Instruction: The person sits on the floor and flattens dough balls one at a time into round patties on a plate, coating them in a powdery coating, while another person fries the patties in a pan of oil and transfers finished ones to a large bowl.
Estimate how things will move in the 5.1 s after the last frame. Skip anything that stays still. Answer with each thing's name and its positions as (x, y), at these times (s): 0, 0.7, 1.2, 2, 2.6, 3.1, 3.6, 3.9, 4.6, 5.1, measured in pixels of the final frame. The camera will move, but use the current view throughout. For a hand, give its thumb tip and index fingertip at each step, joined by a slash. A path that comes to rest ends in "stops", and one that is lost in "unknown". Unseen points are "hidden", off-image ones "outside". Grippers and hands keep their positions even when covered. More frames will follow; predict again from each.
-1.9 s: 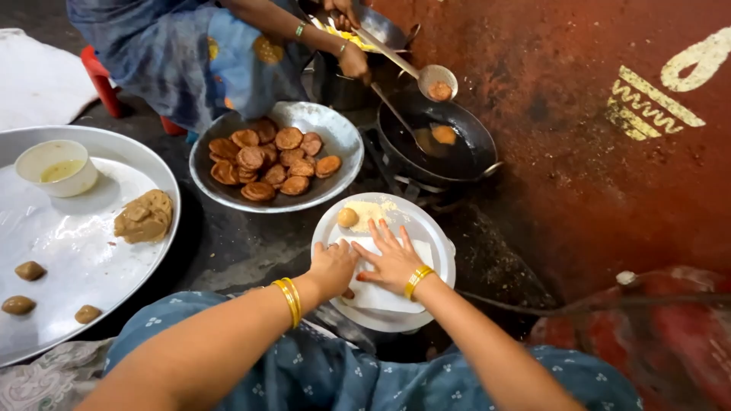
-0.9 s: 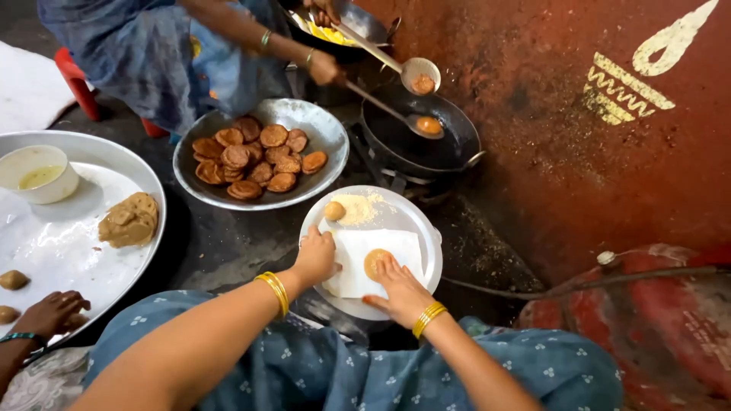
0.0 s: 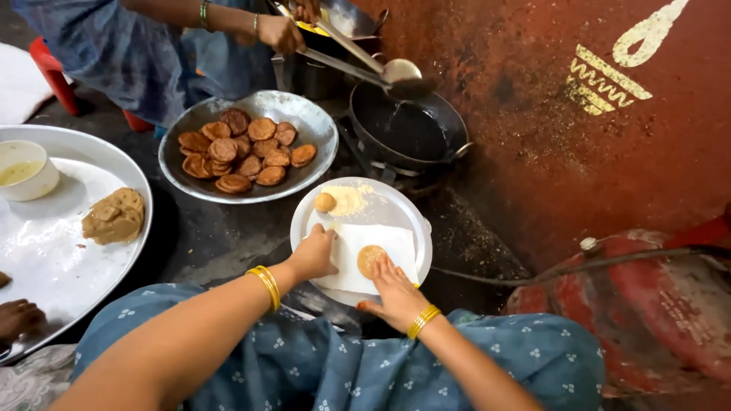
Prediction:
left hand: (334, 268)/(336, 238) (334, 279)/(328, 246) (333, 285)/(340, 224) (331, 291)/(355, 221) (344, 289)/(353, 221) (343, 292)/(353, 222) (341, 294)/(354, 222) (342, 292)/(354, 220) (337, 290)/(352, 220) (328, 266)/(302, 225)
right hand: (360, 303)/(377, 257) (337, 296)/(354, 252) (369, 305)/(379, 268) (352, 277)/(361, 252) (366, 305)/(377, 267) (364, 279)/(380, 243) (346, 322)/(357, 269) (367, 313)/(382, 266) (339, 286)/(359, 247) (361, 310)/(369, 265)

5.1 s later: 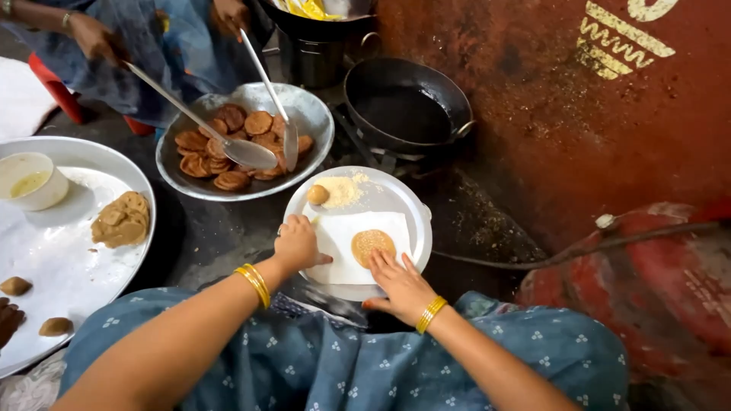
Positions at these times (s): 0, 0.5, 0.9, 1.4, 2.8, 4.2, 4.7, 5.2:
white plastic sheet: (360, 247) (360, 251) (364, 249) (399, 244) (373, 257) stops
flat round dough patty: (373, 249) (372, 253) (372, 248) hidden hidden (400, 121) stops
tan dough piece: (318, 195) (318, 195) (318, 195) (318, 195) (318, 195) (377, 195) (373, 189) (387, 242)
left hand: (331, 262)/(302, 222) (329, 267)/(308, 249) (332, 254)/(320, 260) (417, 229)/(419, 231) (347, 278)/(325, 270) (338, 272)/(326, 258) (330, 256)/(330, 255) (338, 237)/(329, 229)
right hand: (366, 305)/(372, 258) (360, 302)/(367, 256) (399, 247)/(404, 227) (420, 230)/(404, 234) (386, 135)/(383, 130) (377, 193)/(374, 186) (382, 193)/(377, 182) (395, 241)/(387, 236)

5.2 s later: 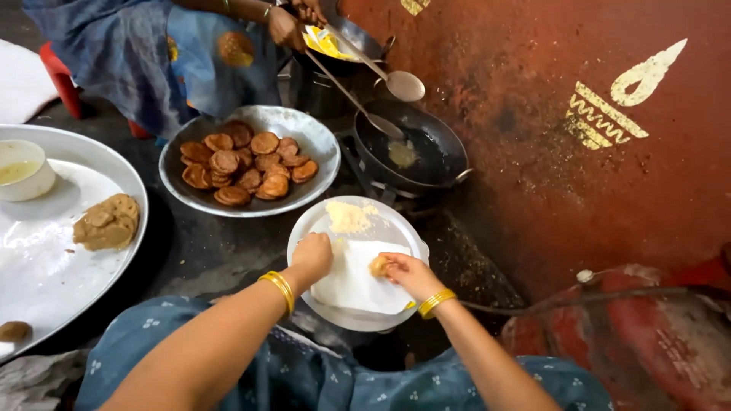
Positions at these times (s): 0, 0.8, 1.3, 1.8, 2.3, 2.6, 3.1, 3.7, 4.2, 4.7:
tan dough piece: (379, 266) (371, 275) (364, 268) (363, 268) (367, 273) stops
left hand: (330, 256)/(321, 246) (331, 292)/(335, 253) (327, 297)/(333, 245) (325, 297)/(323, 244) (326, 300)/(325, 245) (329, 297)/(334, 237) (325, 303)/(353, 230) (326, 303)/(352, 231) (327, 302)/(353, 231) (326, 302)/(350, 257)
right hand: (387, 266)/(378, 260) (376, 276)/(364, 259) (372, 278)/(366, 266) (346, 316)/(354, 264) (344, 322)/(350, 269) (362, 329)/(372, 277) (352, 301)/(361, 262) (362, 332)/(369, 283) (348, 302)/(361, 261) (353, 336)/(367, 285)

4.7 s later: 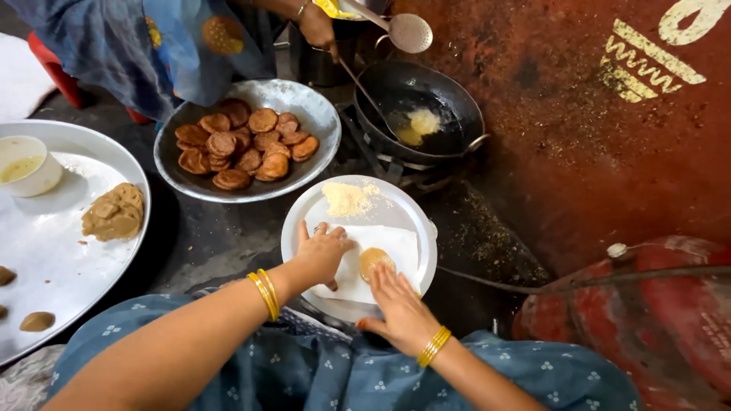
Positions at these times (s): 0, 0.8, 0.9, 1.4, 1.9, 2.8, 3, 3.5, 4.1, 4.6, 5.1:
right hand: (359, 327)/(373, 273) (344, 318)/(356, 263) (347, 334)/(361, 271) (365, 305)/(381, 260) (350, 291)/(366, 246) (359, 308)/(372, 259) (346, 306)/(361, 259) (344, 340)/(355, 282) (364, 297)/(378, 256) (341, 336)/(353, 273) (368, 299)/(388, 253)

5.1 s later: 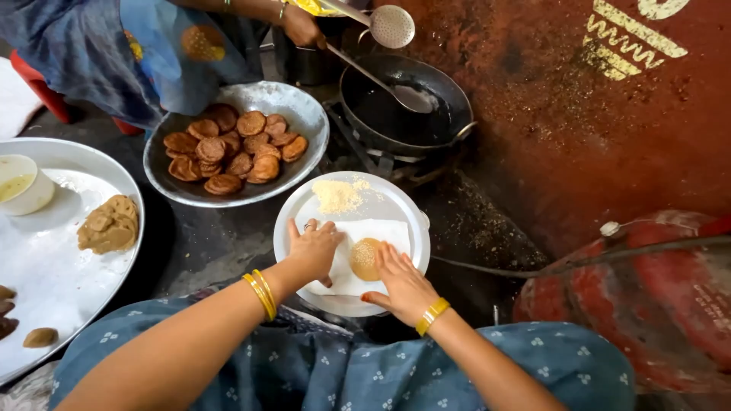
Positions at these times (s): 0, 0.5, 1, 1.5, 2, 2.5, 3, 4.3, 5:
white plastic sheet: (360, 257) (359, 256) (360, 254) (360, 255) (361, 256) (358, 256) (352, 254) (383, 252) (356, 252)
tan dough piece: (369, 259) (367, 258) (371, 259) (372, 257) (373, 258) (370, 260) (372, 258) (459, 186) (392, 135)
left hand: (327, 289)/(342, 235) (326, 288)/(347, 235) (326, 289)/(348, 235) (326, 288)/(346, 234) (327, 288)/(346, 236) (327, 286)/(343, 235) (318, 264)/(300, 236) (350, 252)/(333, 253) (337, 267)/(332, 262)
right hand: (363, 294)/(380, 246) (346, 287)/(357, 238) (360, 319)/(375, 262) (356, 319)/(362, 267) (336, 299)/(347, 251) (380, 250)/(392, 223) (375, 296)/(387, 245) (464, 180)/(454, 181) (393, 131)/(394, 128)

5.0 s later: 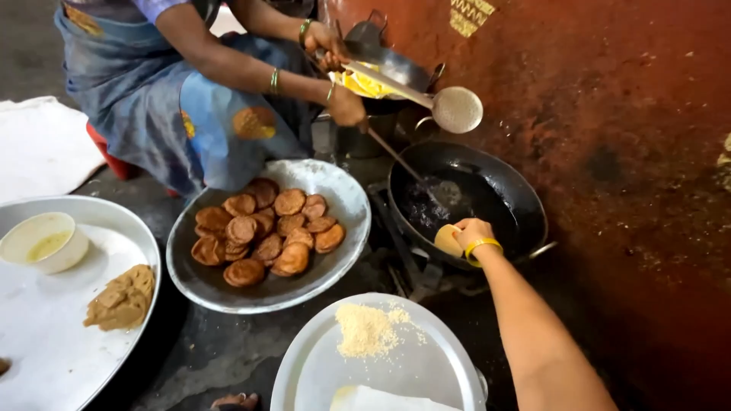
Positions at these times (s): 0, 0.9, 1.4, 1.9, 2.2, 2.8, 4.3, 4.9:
white plastic sheet: (388, 401) outside outside outside outside outside outside outside
tan dough piece: (450, 240) (453, 261) (456, 288) stops
left hand: outside/(355, 410) outside/(378, 381) (344, 382)/(347, 364) (388, 391)/(392, 376) (340, 407)/(346, 395) (340, 398)/(349, 391) (329, 363)/(324, 323) (334, 359)/(329, 316)
right hand: (452, 232)/(453, 227) (411, 398)/(406, 367) (372, 397)/(364, 372) (374, 388)/(374, 366) outside/(434, 384) outside/(443, 377) (317, 391)/(336, 354) (324, 331)/(329, 338)

